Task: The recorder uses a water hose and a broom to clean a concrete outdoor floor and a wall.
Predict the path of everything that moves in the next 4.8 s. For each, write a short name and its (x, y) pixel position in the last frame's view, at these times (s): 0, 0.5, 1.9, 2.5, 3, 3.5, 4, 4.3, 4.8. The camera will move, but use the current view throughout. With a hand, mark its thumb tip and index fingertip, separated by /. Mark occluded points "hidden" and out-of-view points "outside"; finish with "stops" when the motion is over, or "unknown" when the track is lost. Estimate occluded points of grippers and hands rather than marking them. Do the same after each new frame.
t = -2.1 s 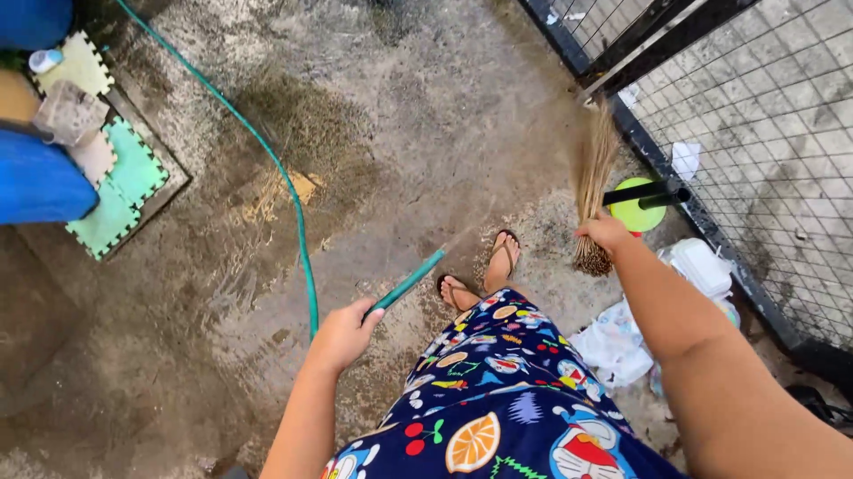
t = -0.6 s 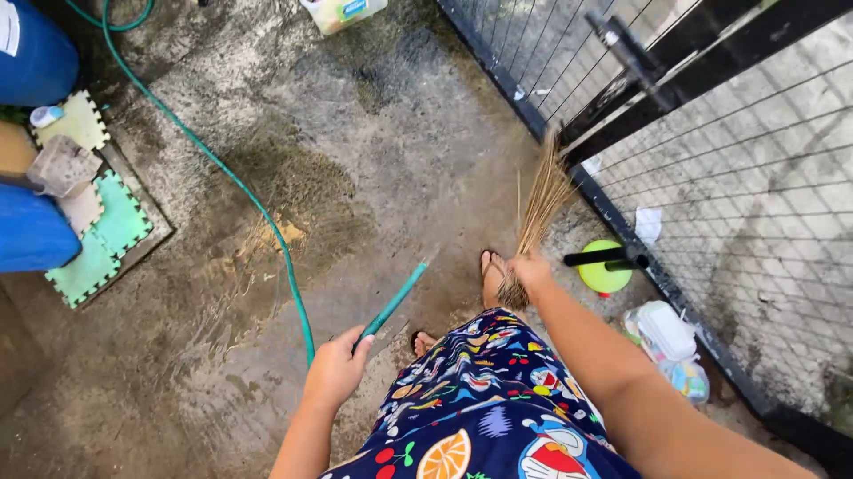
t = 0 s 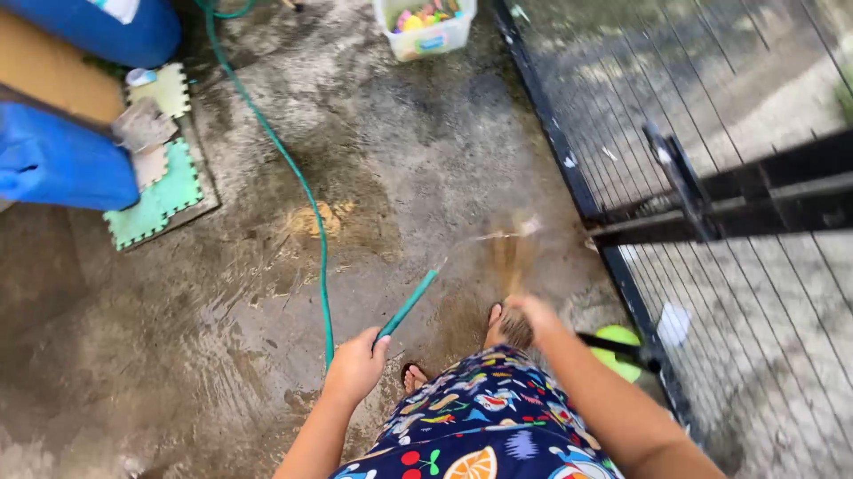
green garden hose: (325, 299) (303, 296) outside outside outside outside outside outside outside
stick broom: (513, 279) (548, 219) outside outside outside outside outside outside outside
left hand: (388, 338)/(383, 334) (367, 336)/(364, 341) outside outside outside outside outside outside outside
right hand: (511, 299)/(510, 302) (515, 231)/(520, 233) outside outside outside outside outside outside outside

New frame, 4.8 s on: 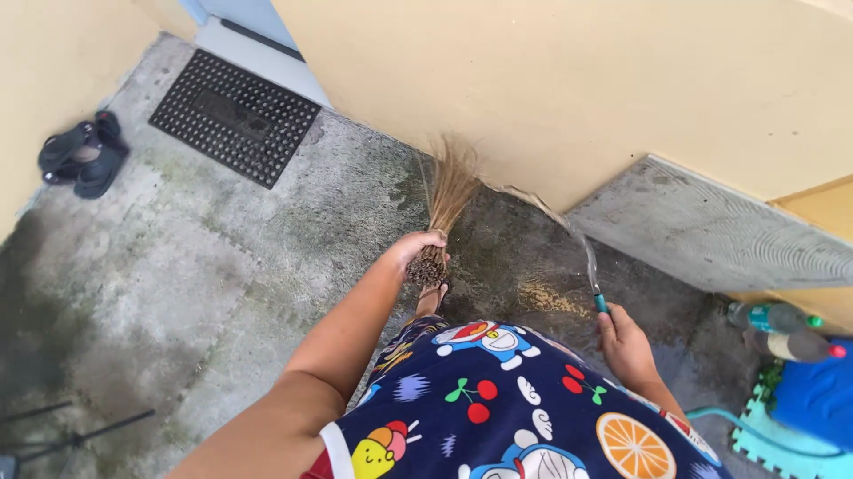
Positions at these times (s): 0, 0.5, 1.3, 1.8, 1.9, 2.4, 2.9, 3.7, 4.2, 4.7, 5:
green garden hose: (726, 415) (668, 359) (642, 322) (647, 337) (648, 342) (669, 348) (668, 347) (689, 375) (683, 375) (670, 364) (671, 372)
stick broom: (441, 220) (374, 199) (389, 197) (452, 224) (439, 228) (410, 198) (418, 239) (489, 299) (395, 217) (488, 248) (433, 247)
left hand: (442, 242)/(444, 241) (386, 234)/(383, 228) (397, 243)/(391, 230) (427, 259)/(435, 250) (394, 263)/(410, 250) (413, 246)/(409, 237) (384, 287)/(390, 262) (438, 319)/(455, 296) (389, 259)/(387, 245) (462, 279)/(470, 268) (386, 284)/(398, 258)
right hand: (600, 316)/(597, 307) (569, 317)/(567, 291) (531, 286)/(529, 270) (538, 310)/(541, 301) (541, 310)/(545, 304) (561, 317)/(566, 326) (559, 304)/(565, 312) (579, 309)/(582, 314) (571, 303)/(571, 297) (549, 318)/(556, 315) (556, 316)/(562, 314)

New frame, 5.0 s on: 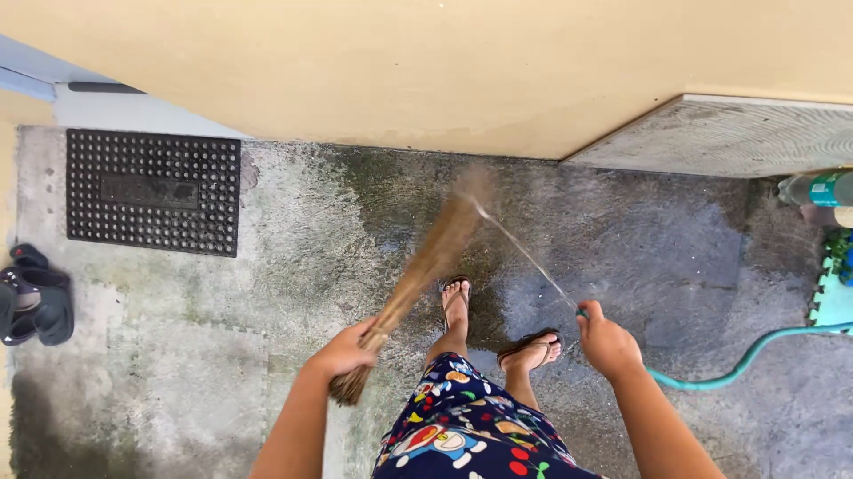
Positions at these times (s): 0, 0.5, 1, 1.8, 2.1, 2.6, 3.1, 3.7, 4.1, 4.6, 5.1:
green garden hose: (746, 359) (751, 355) (750, 354) (772, 409) (786, 416) (818, 445) (815, 441) (831, 450) (815, 418) (838, 454) (829, 440)
stick broom: (411, 286) (424, 238) (404, 284) (461, 300) (411, 300) (382, 285) (459, 313) (535, 343) (419, 287) (568, 309) (460, 284)
left hand: (373, 361)/(377, 314) (442, 281)/(439, 272) (382, 345)/(389, 311) (440, 357)/(439, 317) (387, 381)/(381, 335) (402, 346)/(389, 328) (408, 387)/(411, 341) (485, 393)/(491, 355) (420, 353)/(414, 323) (550, 353)/(544, 332) (447, 336)/(448, 316)
right hand: (582, 318)/(587, 309) (579, 311)/(582, 304) (593, 302)/(596, 292) (607, 364)/(615, 355) (616, 360)/(620, 353) (630, 412)/(636, 405) (646, 410)/(651, 403) (663, 430)/(667, 423) (665, 391)/(667, 385) (699, 442)/(702, 436) (689, 399)/(691, 396)

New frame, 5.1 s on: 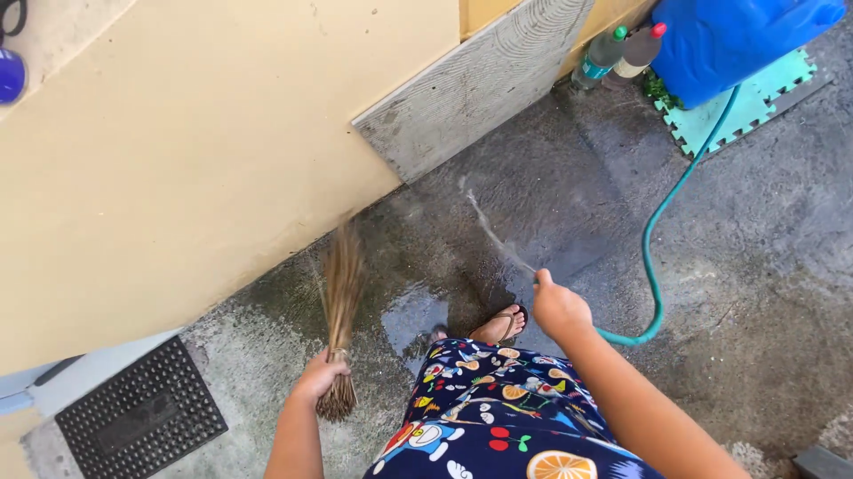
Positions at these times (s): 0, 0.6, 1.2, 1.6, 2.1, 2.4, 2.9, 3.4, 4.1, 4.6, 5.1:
green garden hose: (646, 246) (663, 257) (652, 248) (720, 241) (765, 237) (780, 230) (788, 216) (734, 205) (694, 206) (676, 224) (643, 234)
stick broom: (340, 319) (525, 257) (352, 317) (375, 312) (462, 260) (398, 281) (383, 259) (426, 241) (415, 230) (383, 247) (335, 303)
left hand: (350, 369)/(350, 351) (483, 307)/(482, 279) (355, 343)/(362, 345) (377, 323)/(383, 320) (465, 271)/(468, 266) (403, 285)/(404, 277) (356, 266)/(370, 262) (417, 247)/(430, 239) (410, 235)/(421, 231) (398, 254)/(404, 249) (338, 323)/(350, 310)
right hand: (537, 288)/(544, 284) (570, 317)/(574, 301) (520, 289)/(517, 272) (585, 264)/(585, 248) (624, 262)/(623, 245) (615, 249)/(612, 231) (589, 226)/(590, 208) (554, 229)/(557, 212) (548, 244)/(551, 225) (546, 256)/(550, 238) (508, 271)/(508, 253)

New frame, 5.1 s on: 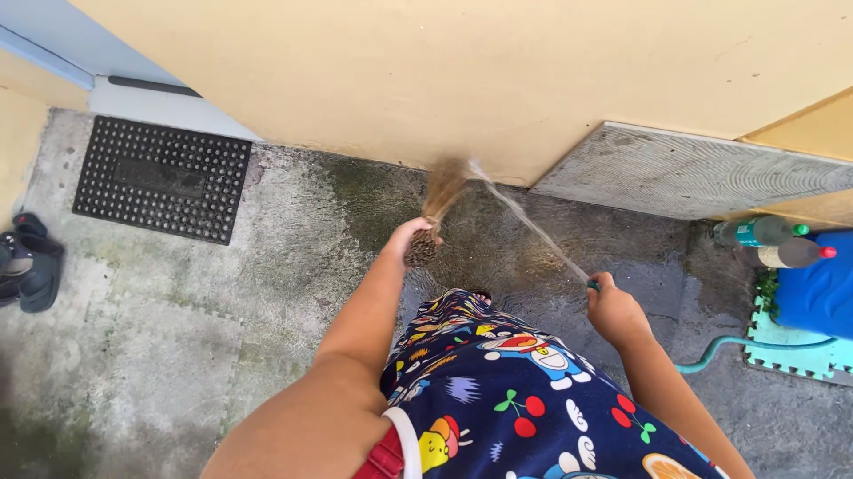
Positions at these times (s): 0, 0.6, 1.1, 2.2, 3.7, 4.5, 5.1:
green garden hose: (722, 341) (715, 315) (723, 319) (670, 313) (657, 311) (713, 374) (759, 406)
stick broom: (435, 210) (360, 184) (456, 217) (330, 227) (408, 226) (442, 237) (569, 274)
left hand: (426, 224)/(436, 225) (365, 189)/(373, 192) (434, 226)/(443, 232) (320, 291)/(306, 260) (383, 288)/(381, 256) (461, 288)/(456, 285) (539, 302)/(545, 297)
right hand: (591, 291)/(598, 280) (575, 281)/(577, 270) (590, 279)/(595, 269) (551, 305)/(558, 315) (546, 322)/(554, 331) (585, 343)/(587, 354) (636, 377)/(633, 390)

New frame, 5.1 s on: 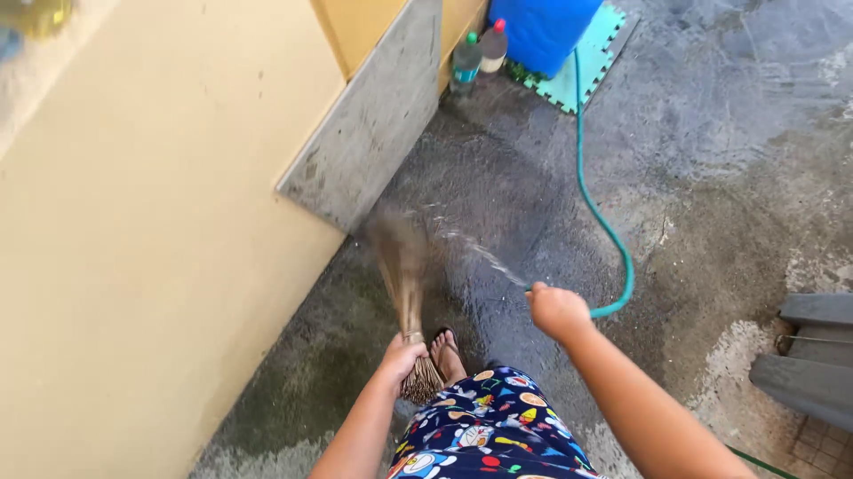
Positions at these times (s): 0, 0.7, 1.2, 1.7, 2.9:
green garden hose: (586, 200) (581, 179) (571, 165) (596, 128) (517, 153)
stick broom: (409, 303) (544, 223) (534, 258) (529, 202) (684, 184)
left hand: (426, 352)/(426, 337) (549, 261)/(544, 240) (530, 257)/(527, 255) (552, 242)/(546, 218) (507, 92)/(510, 113)
right hand: (529, 295)/(542, 299) (562, 235)/(561, 243) (523, 250)/(521, 260) (536, 183)/(531, 189) (675, 208)/(666, 220)

